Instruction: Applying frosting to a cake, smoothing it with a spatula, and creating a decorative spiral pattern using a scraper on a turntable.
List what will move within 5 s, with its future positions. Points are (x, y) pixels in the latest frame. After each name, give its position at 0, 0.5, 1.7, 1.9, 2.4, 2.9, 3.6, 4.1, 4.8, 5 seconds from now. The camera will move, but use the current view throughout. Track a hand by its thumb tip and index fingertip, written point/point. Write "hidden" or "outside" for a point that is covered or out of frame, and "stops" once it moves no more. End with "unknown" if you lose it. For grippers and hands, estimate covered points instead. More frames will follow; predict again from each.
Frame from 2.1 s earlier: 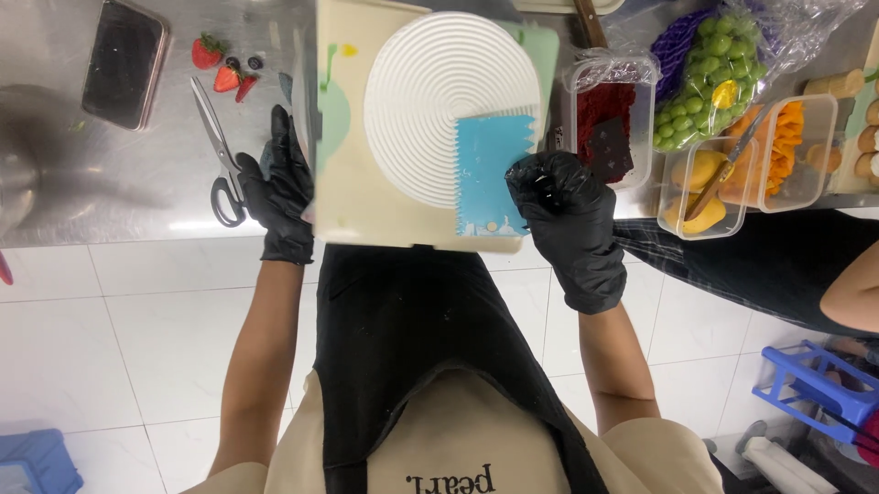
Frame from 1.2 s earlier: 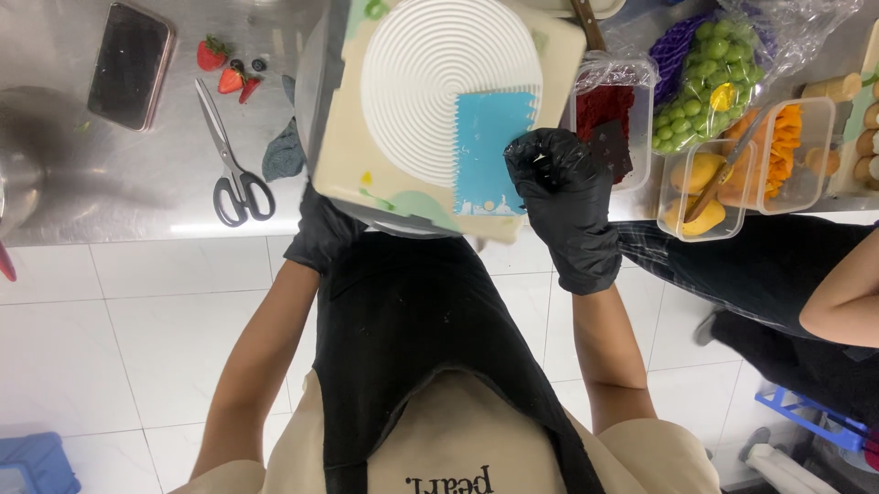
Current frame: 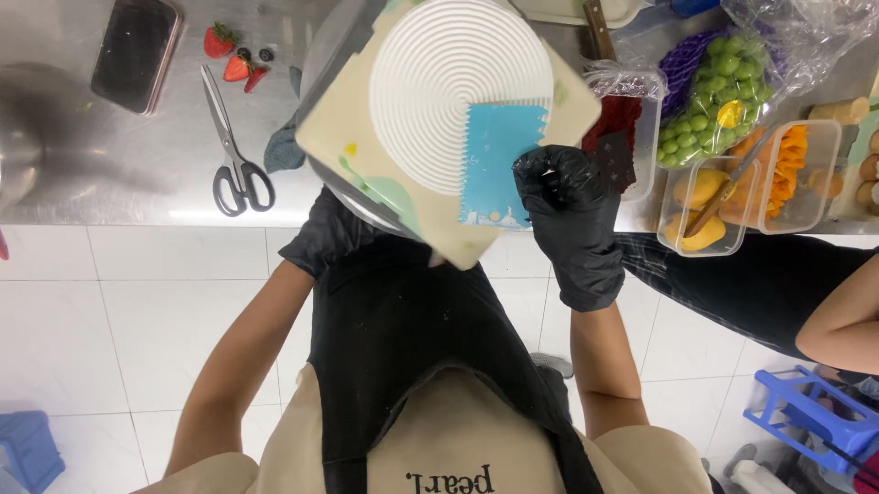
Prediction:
blue serrated cake scraper: (501, 163) (485, 167) (484, 156) (490, 151) (565, 154) (728, 230) (548, 161) (534, 157) (506, 158) (507, 167)
white frosted cake with square board and turntable: (460, 96) (438, 105) (433, 100) (440, 91) (446, 115) (417, 98) (421, 96) (444, 83) (435, 68) (437, 80)
left hand: (315, 165)/(339, 153) (282, 163)/(333, 145) (288, 155)/(330, 134) (297, 156)/(328, 138) (303, 168)/(342, 163) (226, 120)/(288, 110) (256, 121)/(299, 116) (285, 153)/(330, 139) (329, 158)/(350, 150) (333, 161)/(356, 149)
right hand: (522, 174)/(529, 164) (506, 176)/(512, 168) (507, 169)/(511, 154) (511, 159)/(517, 148) (593, 177)/(610, 154) (703, 260)/(694, 220) (547, 206)/(552, 203) (516, 188)/(517, 198) (489, 192)/(492, 196) (489, 201)/(492, 196)

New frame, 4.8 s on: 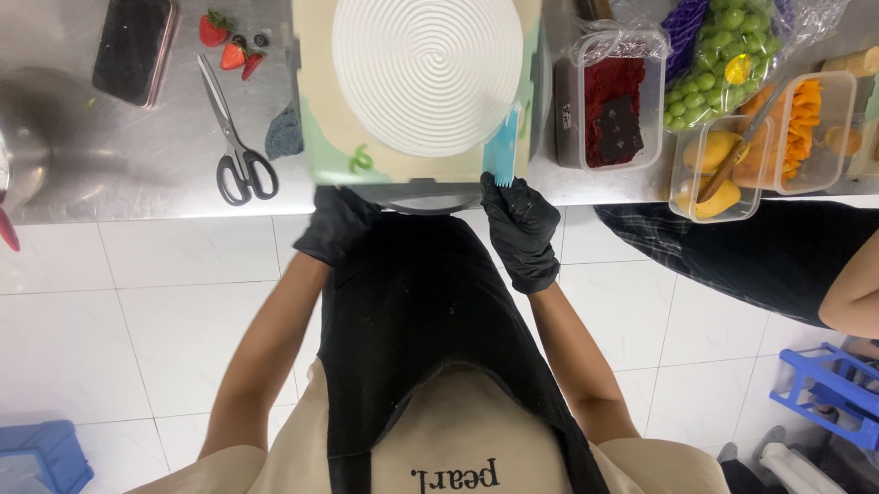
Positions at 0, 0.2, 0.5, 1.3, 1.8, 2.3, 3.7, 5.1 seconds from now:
blue serrated cake scraper: (503, 148) (505, 157) (520, 163) (511, 159) (524, 164) (513, 152) (508, 165) (709, 184)
white frosted cake with square board and turntable: (429, 60) (431, 72) (448, 76) (428, 81) (442, 92) (430, 74) (430, 87) (436, 81)
left hand: (328, 160)/(349, 150) (332, 162)/(355, 149) (360, 178)/(370, 164) (313, 157)/(347, 149) (357, 187)/(362, 169) (349, 184)/(366, 174) (293, 157)/(326, 140) (338, 173)/(368, 165)
right hand: (487, 184)/(490, 188) (488, 193)/(490, 188) (500, 198)/(502, 189) (493, 194)/(497, 194) (504, 200)/(507, 195) (496, 189)/(500, 193) (490, 203)/(491, 192) (728, 202)/(757, 171)

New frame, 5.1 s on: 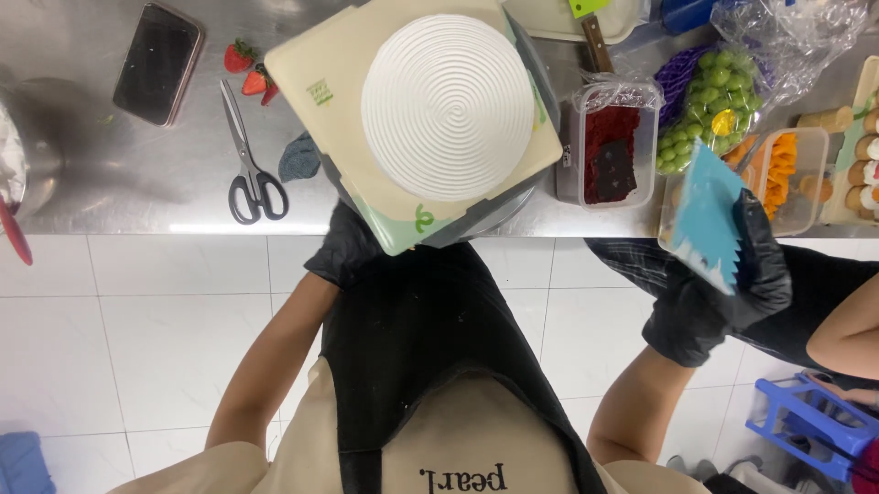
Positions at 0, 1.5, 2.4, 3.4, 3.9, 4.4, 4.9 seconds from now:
blue serrated cake scraper: (706, 217) (464, 148) (432, 174) (480, 109) (456, 89) (466, 51) (480, 56)
white frosted cake with square board and turntable: (448, 108) (493, 126) (475, 129) (463, 119) (476, 111) (477, 127) (477, 123)
left hand: (348, 188)/(376, 183) (336, 200)/(371, 193) (311, 188)/(356, 180) (301, 184)/(360, 174) (310, 187)/(356, 180) (284, 179)/(344, 162) (335, 197)/(364, 192)
right hand: (723, 234)/(748, 208) (504, 144)/(523, 126) (474, 162)/(493, 147) (501, 108)/(518, 92) (482, 90)/(494, 77) (495, 36)/(500, 24) (502, 43)/(521, 31)

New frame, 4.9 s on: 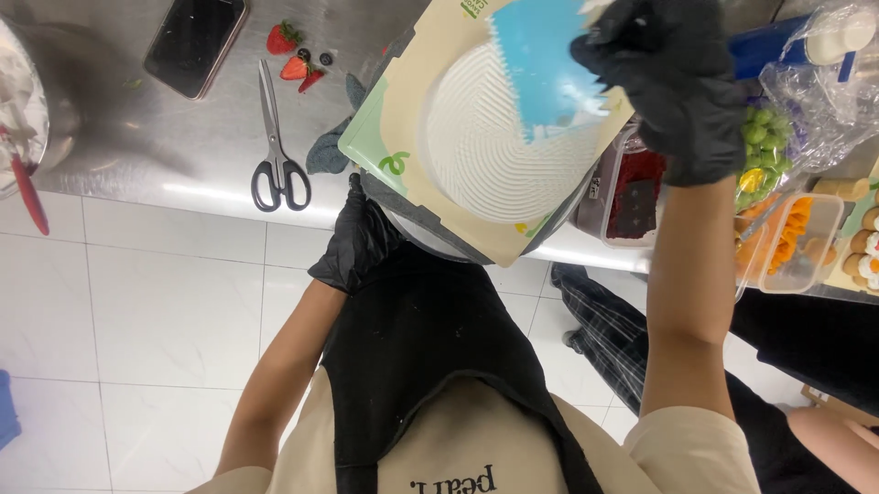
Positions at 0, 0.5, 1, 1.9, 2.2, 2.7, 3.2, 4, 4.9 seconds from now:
blue serrated cake scraper: (547, 66) (560, 79) (604, 99) (529, 198) (523, 190) (531, 169) (537, 183) (544, 171) (546, 174)
white frosted cake with square board and turntable: (511, 128) (505, 123) (498, 115) (504, 127) (489, 125) (493, 108) (504, 122) (510, 101) (487, 101)
left hand: (355, 178)/(384, 177) (353, 176)/(384, 174) (325, 164)/(374, 165) (349, 162)/(384, 152) (355, 165)/(369, 155) (329, 138)/(370, 134) (308, 127)/(364, 119) (313, 126)/(366, 105) (337, 148)/(376, 140)
right hand: (573, 57)/(596, 48) (573, 68)/(594, 54) (631, 101)/(658, 86) (548, 209)/(564, 208) (542, 200)/(558, 200) (552, 175)/(567, 178) (555, 192)/(575, 191) (558, 178)/(577, 181) (565, 185)/(586, 186)

